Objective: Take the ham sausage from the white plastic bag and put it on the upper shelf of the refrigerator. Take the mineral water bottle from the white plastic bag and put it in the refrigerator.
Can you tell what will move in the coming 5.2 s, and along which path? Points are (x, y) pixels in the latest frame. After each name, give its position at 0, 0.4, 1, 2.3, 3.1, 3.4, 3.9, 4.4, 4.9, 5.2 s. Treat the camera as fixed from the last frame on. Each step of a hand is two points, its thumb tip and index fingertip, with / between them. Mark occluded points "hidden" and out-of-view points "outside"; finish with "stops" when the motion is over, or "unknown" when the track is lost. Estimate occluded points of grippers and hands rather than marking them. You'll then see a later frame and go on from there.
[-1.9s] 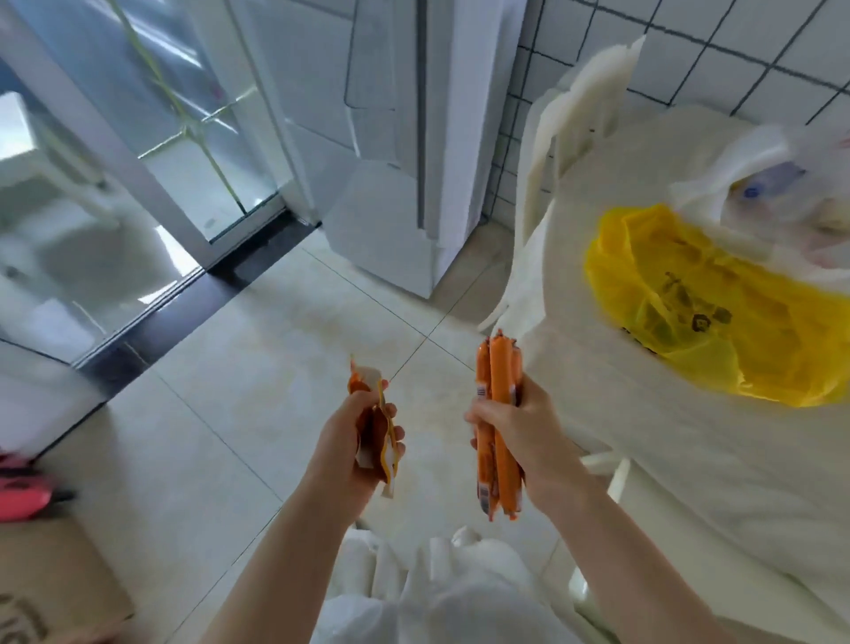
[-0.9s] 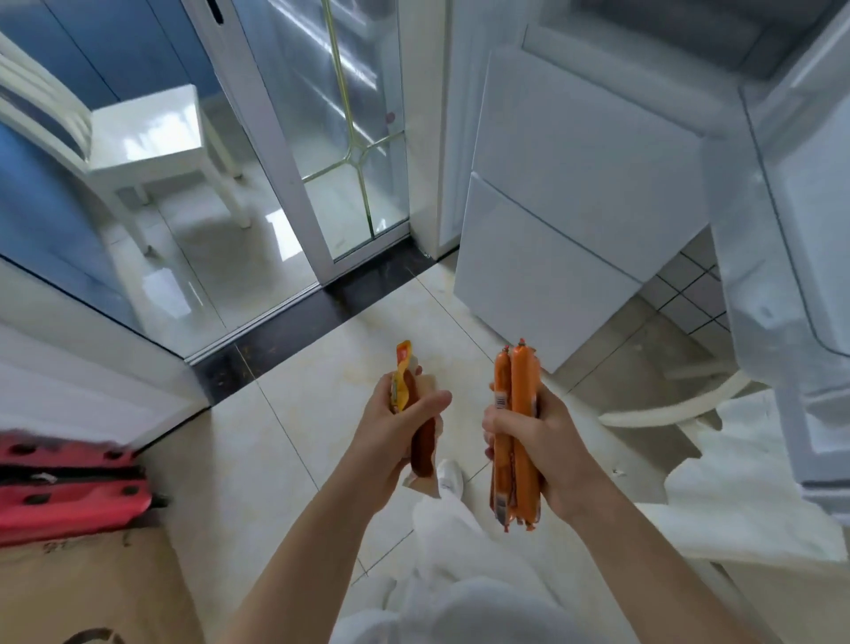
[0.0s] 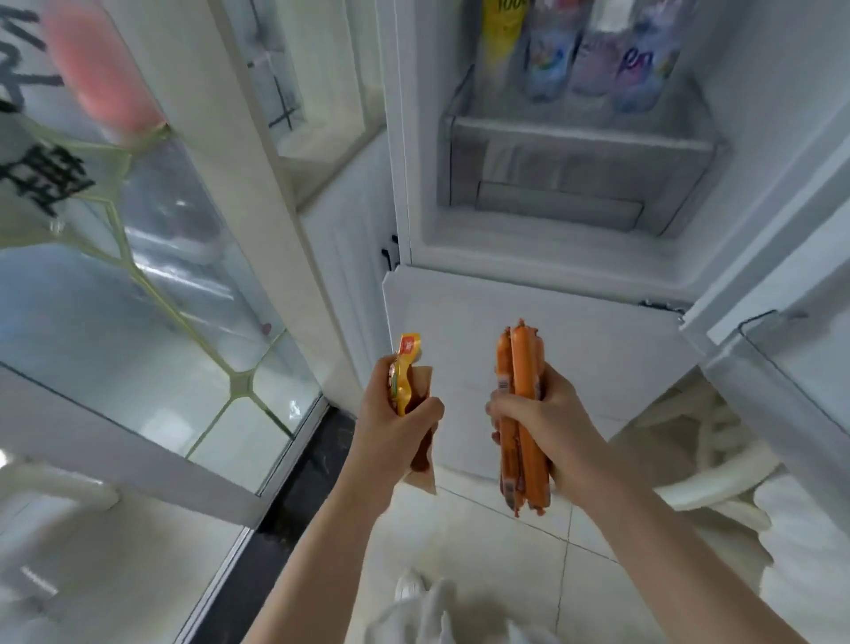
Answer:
bunch of orange ham sausages: (523, 417) (559, 203) outside outside outside outside outside outside stops
yellow-wrapped sausage packs: (413, 409) (456, 160) outside hidden hidden hidden hidden outside stops
left hand: (440, 403)/(430, 368) (484, 177)/(480, 136) outside outside outside outside outside outside outside (599, 70)/(620, 49)
right hand: (482, 400)/(493, 378) (518, 191)/(536, 176) outside outside outside outside outside outside outside (630, 79)/(648, 40)

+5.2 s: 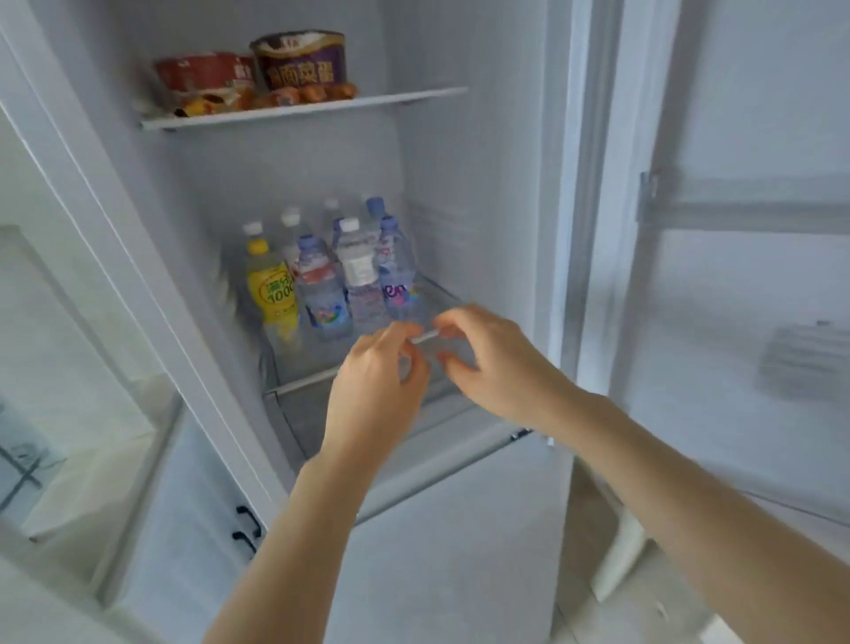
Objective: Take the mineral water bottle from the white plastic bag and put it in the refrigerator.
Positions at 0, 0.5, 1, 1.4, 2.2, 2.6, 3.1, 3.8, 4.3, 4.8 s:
white plastic bag: hidden hidden hidden (744, 318) (744, 318) (744, 318) (744, 318) (744, 318) (735, 324) (709, 330)
left hand: (416, 356)/(419, 336) outside outside outside outside outside outside (753, 331)/(750, 331) (678, 344)/(675, 332) (635, 320)/(632, 312)
right hand: (443, 356)/(435, 327) outside outside outside outside outside outside (812, 302)/(796, 298) (724, 296)/(702, 287) (695, 297)/(674, 290)

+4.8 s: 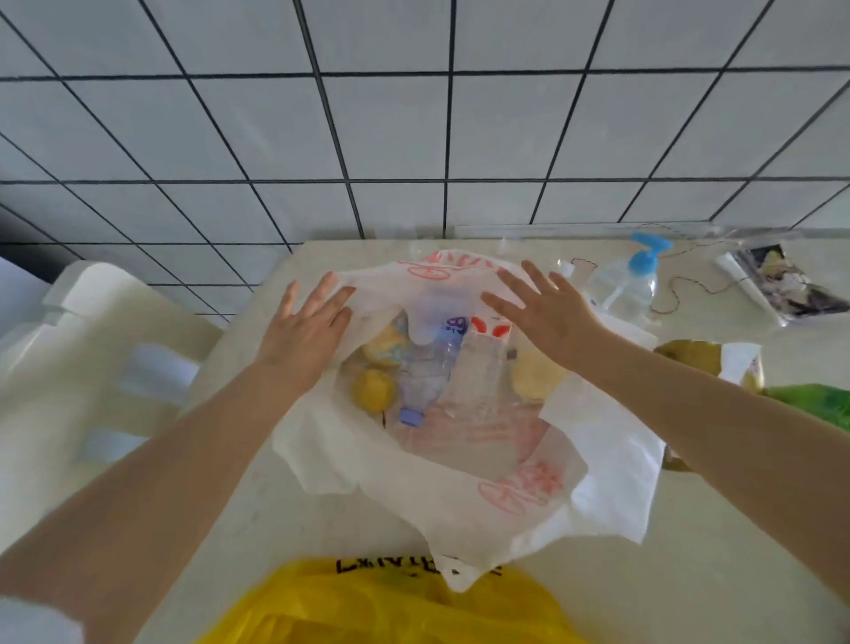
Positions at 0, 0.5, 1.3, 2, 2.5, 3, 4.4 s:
blue-capped water bottle with colorful label: (430, 368) (430, 368) (430, 368) (433, 363) (436, 379) (428, 390) hidden
white-capped water bottle with red and white label: (478, 372) (478, 372) (478, 372) (498, 384) (498, 389) (492, 396) hidden
white plastic bag: (465, 412) (444, 370) (448, 382) stops
left hand: (313, 331)/(342, 303) (297, 311)/(318, 274) (366, 353)/(401, 330) (403, 360)/(446, 355) (403, 378)/(436, 376) (421, 367)/(448, 361) unknown
right hand: (524, 317)/(484, 283) (524, 298)/(486, 260) (522, 348)/(478, 324) (523, 431)/(491, 417) (469, 404)/(493, 335) (494, 426)/(513, 395) unknown

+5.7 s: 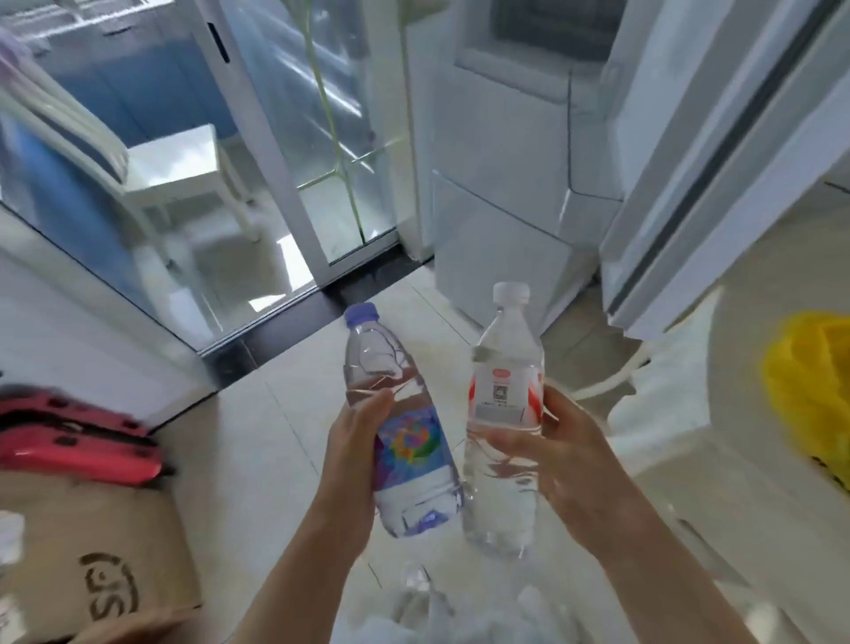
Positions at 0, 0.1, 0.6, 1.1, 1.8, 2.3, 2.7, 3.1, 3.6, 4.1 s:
blue-capped water bottle with colorful label: (398, 425) (331, 401) (283, 242) (335, 115) outside outside outside outside stops
white-capped water bottle with red and white label: (505, 422) (431, 397) (363, 229) (381, 88) outside outside outside outside outside outside
left hand: (404, 405)/(414, 394) (339, 385)/(359, 378) (294, 255)/(307, 262) (351, 140)/(346, 152) outside/(403, 18) outside outside outside outside outside
right hand: (480, 452)/(492, 391) (429, 431)/(446, 377) (375, 283)/(397, 261) (386, 155)/(402, 143) (414, 24)/(440, 19) outside outside outside outside outside

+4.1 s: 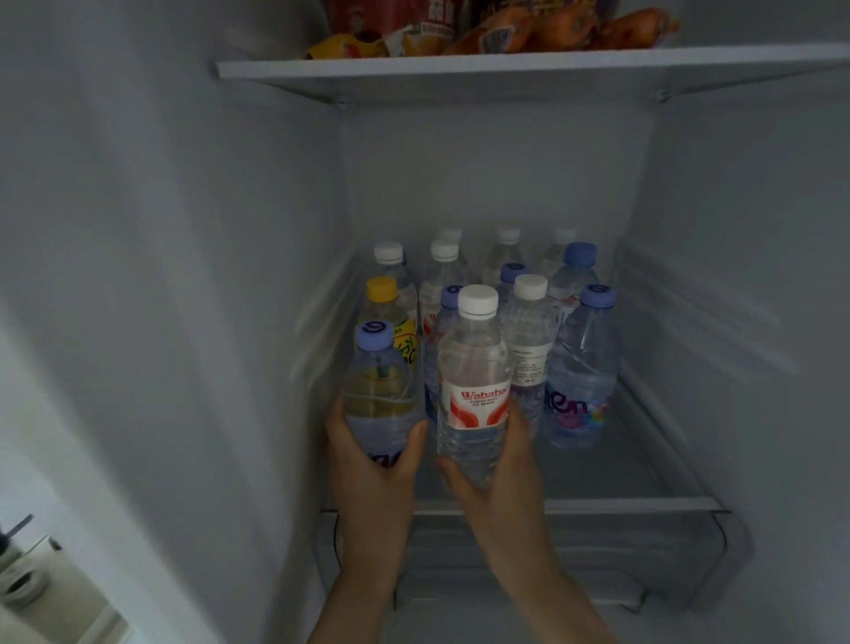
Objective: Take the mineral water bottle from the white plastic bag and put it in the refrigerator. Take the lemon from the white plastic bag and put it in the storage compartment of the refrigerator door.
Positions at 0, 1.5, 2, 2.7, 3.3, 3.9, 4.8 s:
blue-capped water bottle with colorful label: (380, 405) outside hidden hidden hidden hidden hidden
white-capped water bottle with red and white label: (473, 392) outside hidden hidden hidden hidden hidden

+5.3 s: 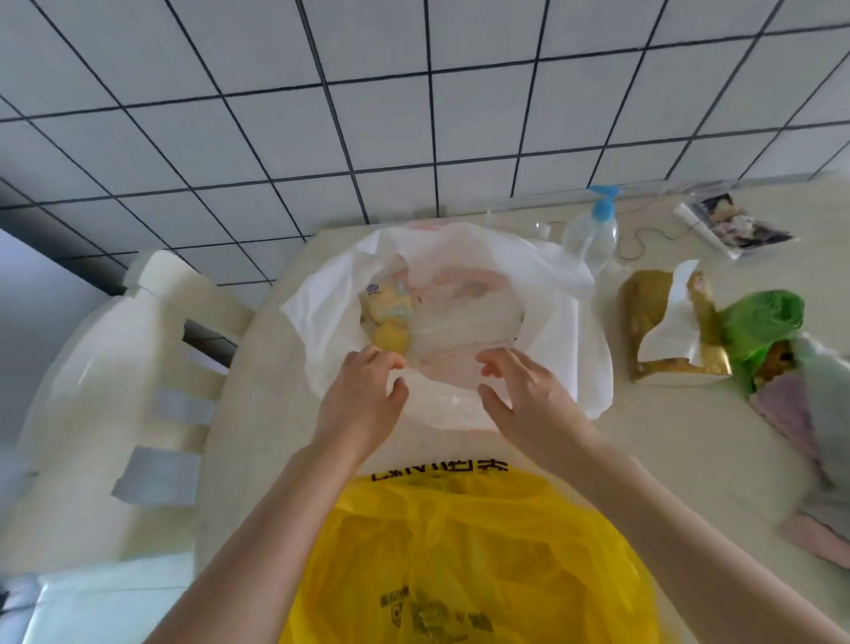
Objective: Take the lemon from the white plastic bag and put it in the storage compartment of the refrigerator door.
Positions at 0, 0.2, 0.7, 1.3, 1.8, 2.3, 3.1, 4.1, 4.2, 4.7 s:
yellow lemon: hidden hidden hidden (337, 319) (343, 330) (344, 453) outside hidden hidden hidden
yellow lemon: (389, 337) (389, 337) (389, 337) (387, 345) (409, 342) (445, 454) outside outside hidden hidden
left hand: (400, 371)/(404, 357) (378, 337)/(379, 324) (362, 330)/(347, 289) (338, 336)/(335, 304) (361, 347)/(346, 311) (375, 458)/(353, 411) outside unknown
right hand: (480, 383)/(478, 358) (455, 347)/(449, 324) (390, 347)/(378, 314) (391, 346)/(374, 322) (404, 357)/(398, 321) (408, 477)/(432, 421) outside unknown

